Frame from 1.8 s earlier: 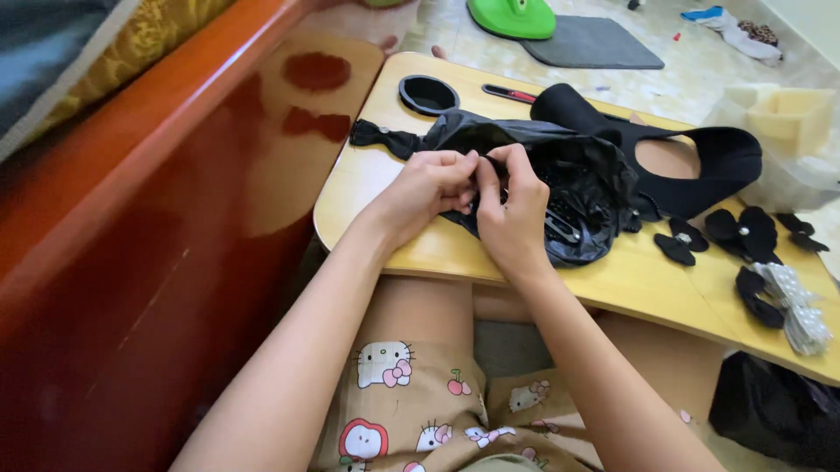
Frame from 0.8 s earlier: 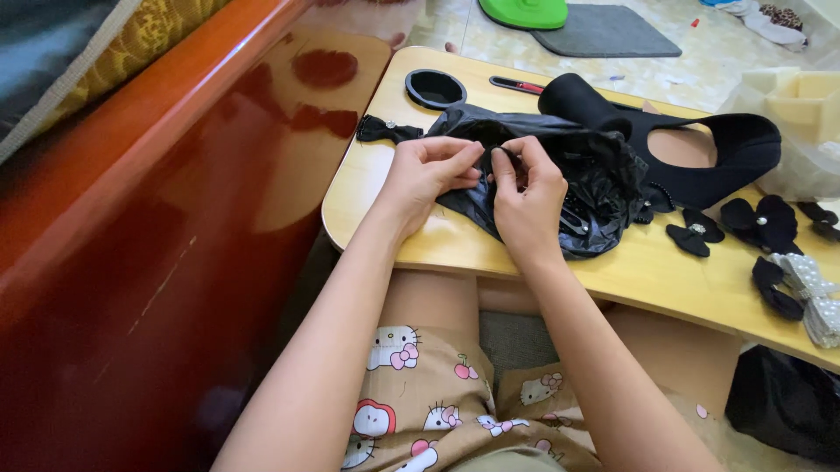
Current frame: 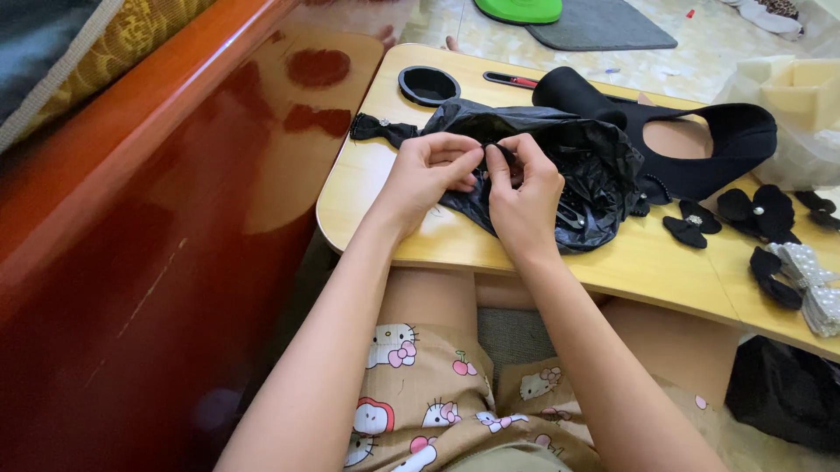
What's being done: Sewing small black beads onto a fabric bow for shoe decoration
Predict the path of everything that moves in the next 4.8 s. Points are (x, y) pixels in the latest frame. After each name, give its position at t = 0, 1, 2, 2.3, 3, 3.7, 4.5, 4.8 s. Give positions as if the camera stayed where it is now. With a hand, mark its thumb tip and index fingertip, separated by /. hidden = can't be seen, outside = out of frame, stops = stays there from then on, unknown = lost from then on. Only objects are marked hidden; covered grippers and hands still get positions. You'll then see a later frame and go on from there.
black fabric bow with rhinestone: (499, 163) (496, 164) (493, 163) (491, 163) (492, 162) (540, 216) (533, 253) (539, 210)
left hand: (482, 153)/(476, 150) (463, 138)/(458, 150) (477, 160)/(476, 138) (481, 160)/(483, 131) (475, 153)/(471, 150) (492, 163)/(515, 178) (535, 217)/(545, 225) (522, 191)/(528, 191)
right hand: (495, 145)/(489, 153) (493, 148)/(488, 156) (489, 150)/(485, 157) (489, 148)/(486, 154) (493, 146)/(489, 152) (553, 189)/(550, 193) (604, 178)/(594, 188) (608, 172)/(575, 187)

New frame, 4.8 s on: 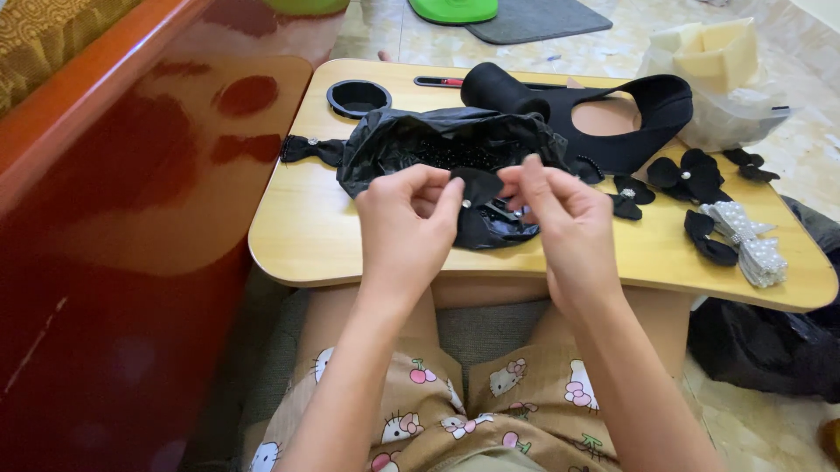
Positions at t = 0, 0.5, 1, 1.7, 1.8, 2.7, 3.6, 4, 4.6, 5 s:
black fabric bow with rhinestone: (470, 203) (458, 204) (475, 219) (495, 240) (488, 244) (418, 177) (430, 191) (437, 176) (448, 176) (457, 182)
left hand: (451, 188)/(457, 187) (436, 189)/(443, 184) (457, 205)/(463, 198) (481, 227)/(490, 231) (475, 234)/(481, 237) (400, 180)/(401, 176) (442, 183)/(439, 187) (449, 170)/(444, 180) (464, 173)/(462, 186) (470, 186)/(466, 203)
right hand: (526, 159)/(501, 177) (525, 168)/(510, 185) (498, 189)/(492, 202) (493, 196)/(494, 206) (492, 196)/(497, 203) (454, 210)/(453, 220) (497, 179)/(499, 191) (480, 187)/(488, 173) (503, 183)/(493, 187) (489, 191)/(484, 193)

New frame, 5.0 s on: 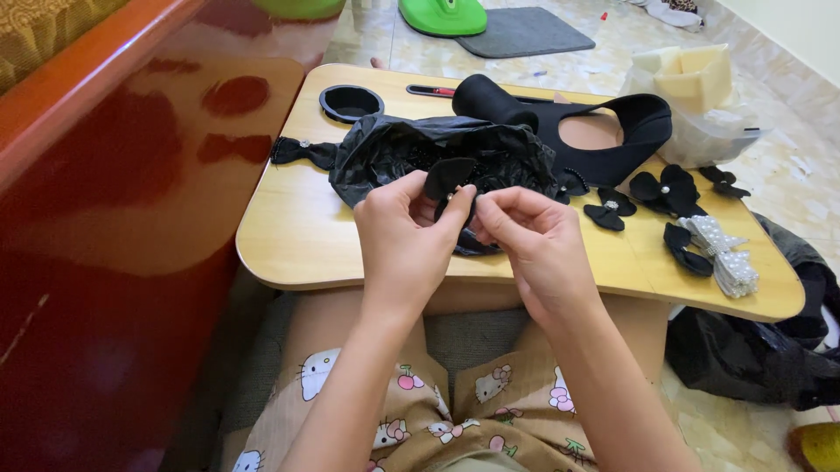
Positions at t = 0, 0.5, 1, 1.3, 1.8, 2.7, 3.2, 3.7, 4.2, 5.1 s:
black fabric bow with rhinestone: (450, 190) (455, 194) (452, 198) (437, 192) (441, 191) (439, 190) (476, 188) (480, 185) (503, 215) (500, 210)
left hand: (463, 194)/(458, 211) (481, 194)/(473, 215) (469, 195)/(464, 214) (452, 187)/(451, 201) (460, 187)/(459, 202) (456, 190)/(453, 199) (440, 167)/(467, 204) (466, 209)/(475, 216) (460, 206)/(472, 215) (476, 225)/(481, 243)
right hand: (480, 200)/(476, 201) (482, 199)/(489, 191) (528, 178)/(528, 183) (540, 210)/(608, 161) (468, 204)/(471, 206) (516, 185)/(506, 199) (501, 190)/(495, 202) (504, 193)/(502, 196) (479, 211)/(483, 209) (491, 203)/(495, 198)

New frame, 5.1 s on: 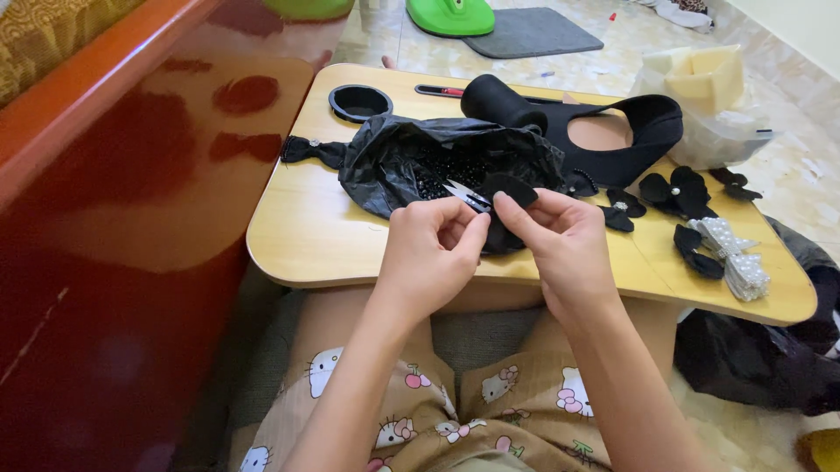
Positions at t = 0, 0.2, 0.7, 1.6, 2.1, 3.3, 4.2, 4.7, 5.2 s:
black fabric bow with rhinestone: (505, 207) (509, 203) (495, 211) (486, 222) (499, 211) (507, 213) (521, 201) stops
left hand: (481, 222)/(486, 240) (482, 215)/(485, 247) (480, 200)/(473, 181) (436, 173)/(447, 185) (488, 201)/(484, 188) (496, 194)/(490, 179) (459, 175)/(465, 196) (506, 213)/(493, 202) (505, 210)/(498, 195)
right hand: (496, 200)/(500, 195) (504, 195)/(507, 188) (482, 204)/(492, 196) (479, 217)/(486, 211) (489, 199)/(495, 199) (494, 198)/(501, 201) (497, 195)/(514, 182) (520, 184)/(520, 191) (512, 195)/(517, 192)

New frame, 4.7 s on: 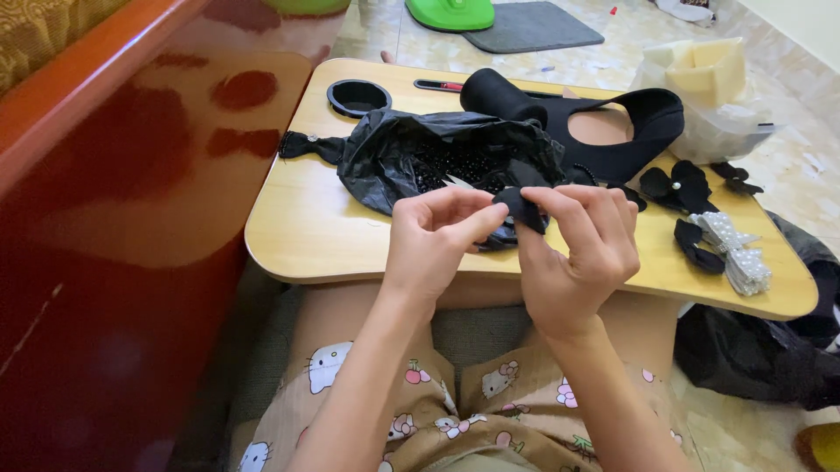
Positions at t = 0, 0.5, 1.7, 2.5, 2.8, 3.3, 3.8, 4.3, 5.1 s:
black fabric bow with rhinestone: hidden hidden (461, 188) (485, 183) (455, 171) (511, 185) (543, 155) (638, 109) (837, 97)
left hand: (506, 212)/(493, 201) (505, 210)/(498, 195) (475, 211)/(483, 207) (467, 213)/(467, 205) (431, 195)/(437, 189) (457, 196)/(473, 202) (475, 176)/(475, 178) (464, 180)/(467, 190) (439, 164)/(456, 181)
right hand: (520, 184)/(521, 191) (513, 195)/(518, 192) (491, 204)/(492, 215) (493, 218)/(492, 224) (514, 213)/(506, 212) (519, 182)/(500, 198) (489, 169)/(489, 202) (525, 169)/(504, 194) (682, 143)/(669, 157)

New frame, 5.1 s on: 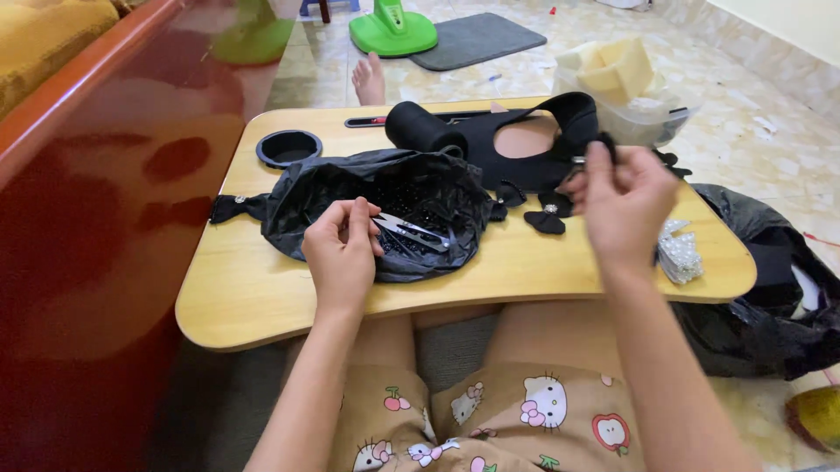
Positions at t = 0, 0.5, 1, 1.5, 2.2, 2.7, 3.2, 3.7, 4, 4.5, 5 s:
black fabric bow with rhinestone: (581, 157) (584, 183) (570, 196) (546, 219) stops
black bow with beaded edge: (504, 201) (504, 201) (504, 201) (504, 201) (504, 201) (504, 201) (504, 201) (504, 201) (506, 198) (408, 222) (399, 256)
sewing needle with thread: hidden hidden (388, 215) (387, 217) (504, 174) (421, 217) (471, 206) (547, 177) (562, 162) (524, 172) (464, 188)
left hand: (360, 200)/(381, 214) (371, 205)/(388, 220) (373, 207)/(390, 218) (374, 208)/(391, 221) (402, 216)/(404, 212) (419, 212)/(408, 231) (409, 208)/(398, 219) (420, 210)/(399, 214) (414, 213)/(395, 218) (370, 197)/(397, 220) (424, 202)/(421, 200)
right hand: (595, 144)/(589, 159) (581, 174)/(592, 162) (534, 155)/(538, 148) (497, 174)/(501, 167) (517, 172)/(524, 173) (422, 216)/(424, 215) (482, 198)/(465, 199) (528, 176)/(555, 192) (541, 183)/(552, 182) (465, 187)/(471, 190) (429, 223)/(435, 218)

